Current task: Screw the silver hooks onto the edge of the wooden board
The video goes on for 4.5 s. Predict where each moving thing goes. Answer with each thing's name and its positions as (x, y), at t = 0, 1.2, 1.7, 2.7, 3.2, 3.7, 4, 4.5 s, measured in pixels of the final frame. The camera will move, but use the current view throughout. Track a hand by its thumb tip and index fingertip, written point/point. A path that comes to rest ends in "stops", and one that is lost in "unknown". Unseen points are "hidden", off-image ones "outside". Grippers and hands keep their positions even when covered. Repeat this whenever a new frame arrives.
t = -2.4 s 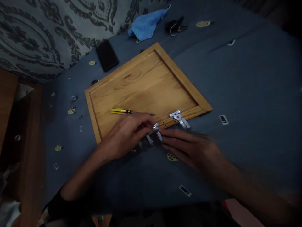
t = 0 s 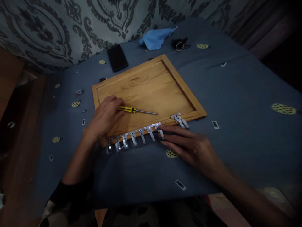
yellow and black screwdriver: (132, 110) (160, 104) (155, 100) (160, 103) (166, 107) (173, 110) (172, 107) (171, 105)
left hand: (125, 112)/(126, 108) (180, 99)/(170, 99) (176, 98)/(169, 98) (185, 103)/(179, 104) (183, 110)/(185, 107) (193, 114)/(194, 107) (187, 113)/(196, 104) (180, 112)/(191, 103)

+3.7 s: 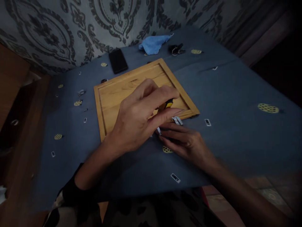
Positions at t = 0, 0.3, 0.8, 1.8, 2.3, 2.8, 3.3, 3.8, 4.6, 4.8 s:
yellow and black screwdriver: (166, 105) (165, 104) (164, 103) (162, 103) stops
left hand: (181, 107)/(182, 102) (177, 106)/(182, 98) (171, 106)/(180, 99) (167, 107)/(176, 97) (165, 106)/(175, 96) (164, 105)/(173, 96) (164, 106)/(173, 98) stops
right hand: (162, 137)/(156, 136) (161, 136)/(156, 137) (160, 137)/(155, 137) (158, 137)/(153, 132) (156, 136)/(152, 132) (158, 136)/(156, 137) (156, 136)/(157, 132) (155, 132)/(157, 125) (152, 125)/(155, 126) (153, 125)/(155, 126)

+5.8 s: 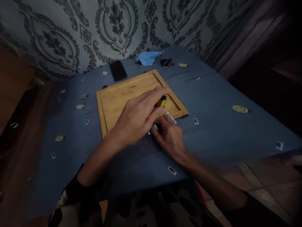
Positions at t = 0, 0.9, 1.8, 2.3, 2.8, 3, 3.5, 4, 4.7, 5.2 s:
left hand: (162, 107)/(174, 97) (164, 108)/(172, 99) (169, 111)/(175, 102) (167, 110)/(173, 99) (165, 107)/(172, 97) stops
right hand: (152, 124)/(152, 126) (152, 124)/(151, 126) (152, 124)/(153, 127) (151, 124)/(153, 127) (152, 129)/(155, 124) (154, 130)/(157, 127) (153, 127)/(156, 127) (151, 127)/(150, 121) (155, 131)/(156, 115) (156, 131)/(156, 115)

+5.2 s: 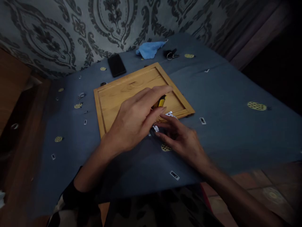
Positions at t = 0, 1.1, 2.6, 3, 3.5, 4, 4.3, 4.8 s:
yellow and black screwdriver: (161, 103) (161, 104) (160, 103) (160, 104) (165, 107) stops
left hand: (166, 107)/(177, 95) (167, 108)/(175, 95) (165, 106)/(178, 92) (162, 106)/(180, 95) (166, 111)/(183, 102) (165, 111)/(183, 100) (169, 111)/(180, 101) (164, 110)/(184, 103)
right hand: (156, 132)/(157, 114) (157, 126)/(149, 125) (156, 125)/(155, 127) (156, 125)/(154, 126) (158, 125)/(155, 127) (158, 126)/(156, 128) (157, 125)/(155, 128) (157, 125)/(154, 126)

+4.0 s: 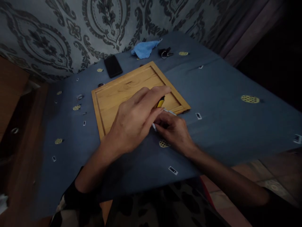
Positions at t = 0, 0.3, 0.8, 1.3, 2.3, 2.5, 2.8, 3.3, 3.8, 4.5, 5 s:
left hand: (159, 107)/(174, 96) (162, 107)/(172, 97) (158, 106)/(176, 98) (158, 107)/(173, 97) (162, 106)/(172, 98) (161, 106)/(171, 96) (159, 106)/(172, 98) (157, 105)/(172, 98) (157, 104)/(168, 93) (156, 104)/(167, 96) (155, 103)/(169, 97)
right hand: (155, 124)/(153, 126) (155, 123)/(153, 125) (154, 123)/(151, 124) (154, 123)/(151, 124) (157, 125)/(152, 119) (156, 126)/(151, 118) (156, 126)/(150, 120) (153, 125)/(150, 121) (154, 125)/(148, 119) (153, 127)/(153, 121) (153, 129)/(150, 116)

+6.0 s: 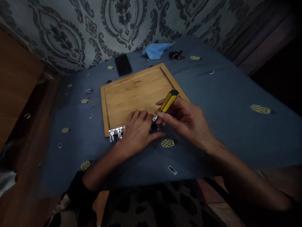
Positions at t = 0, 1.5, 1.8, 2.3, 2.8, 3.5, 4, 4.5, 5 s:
yellow and black screwdriver: (165, 106) (159, 106) (165, 106) (166, 107) (161, 107) (171, 105) (167, 109) (165, 109) (165, 108)
right hand: (155, 114)/(155, 107) (157, 99)/(162, 99) (165, 96)/(171, 97) (163, 101)/(172, 100) (158, 105)/(159, 102) (166, 101)/(171, 101) (164, 104)/(170, 106) (160, 109)/(164, 104) (157, 109)/(160, 107)

